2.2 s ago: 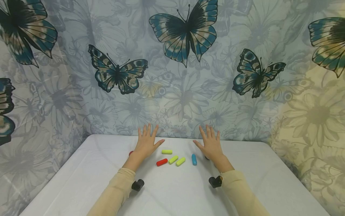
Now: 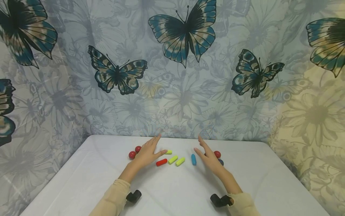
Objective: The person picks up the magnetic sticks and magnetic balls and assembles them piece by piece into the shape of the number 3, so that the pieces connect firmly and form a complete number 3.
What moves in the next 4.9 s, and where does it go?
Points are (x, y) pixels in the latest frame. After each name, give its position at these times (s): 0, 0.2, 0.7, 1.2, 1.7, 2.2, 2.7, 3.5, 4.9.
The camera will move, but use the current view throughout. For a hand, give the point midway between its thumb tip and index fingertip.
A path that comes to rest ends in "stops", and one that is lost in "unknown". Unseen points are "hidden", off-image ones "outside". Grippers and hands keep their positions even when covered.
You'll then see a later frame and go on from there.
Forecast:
left hand: (168, 143) (168, 144) (170, 149) (170, 154) (169, 158) (167, 160) (167, 161) (166, 164) (169, 163)
right hand: (202, 142) (202, 144) (205, 147) (211, 148) (217, 150) (223, 152) (224, 157) (223, 161) (224, 161)

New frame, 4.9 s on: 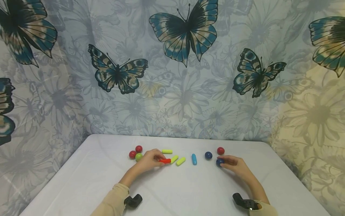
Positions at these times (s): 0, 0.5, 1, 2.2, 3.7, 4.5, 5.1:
red magnetic stick: (165, 161) (170, 164) (173, 168) (175, 171) stops
dark blue magnetic ball: (220, 163) (220, 163) (218, 162) (206, 160) (187, 170) stops
left hand: (170, 163) (175, 166) (178, 170) (179, 173) stops
right hand: (225, 161) (225, 161) (224, 161) (211, 160) (190, 169) stops

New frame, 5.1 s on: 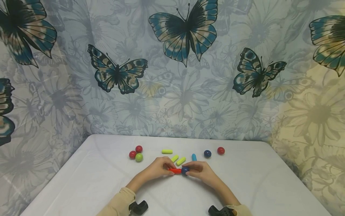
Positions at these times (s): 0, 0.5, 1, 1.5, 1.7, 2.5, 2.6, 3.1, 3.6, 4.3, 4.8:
green magnetic ball: (139, 157) (139, 157) (139, 157) (139, 157) (139, 157) (140, 157) (140, 157) (141, 158) (142, 159) (144, 159) (149, 160)
left hand: (180, 173) (176, 167) (164, 158) (153, 154) (149, 153) (145, 155) (144, 156) (146, 157) (147, 159) (149, 160) (154, 160)

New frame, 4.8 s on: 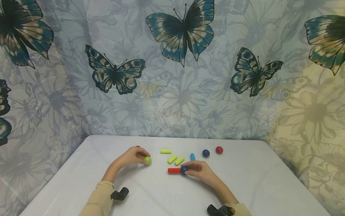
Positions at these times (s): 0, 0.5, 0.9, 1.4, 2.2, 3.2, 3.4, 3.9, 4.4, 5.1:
green magnetic ball: (148, 160) (153, 164) (157, 166) (161, 168) (163, 171) stops
left hand: (152, 160) (158, 164) (161, 166) (165, 168) (168, 170) (177, 163) (179, 165) (180, 169) stops

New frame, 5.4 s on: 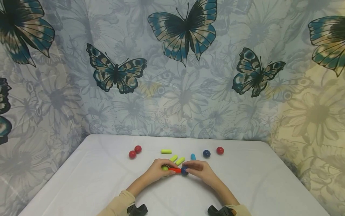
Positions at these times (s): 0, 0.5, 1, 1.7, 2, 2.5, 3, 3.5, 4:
right hand: (190, 167) (192, 164) (191, 162) (186, 159) (185, 159) (185, 159) (187, 159) stops

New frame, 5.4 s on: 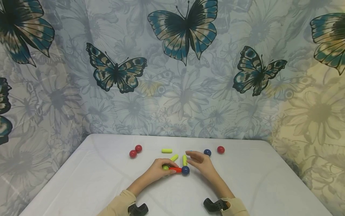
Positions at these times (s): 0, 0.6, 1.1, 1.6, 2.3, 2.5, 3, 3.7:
right hand: (191, 157) (198, 152) (204, 149) (209, 148) (211, 152) stops

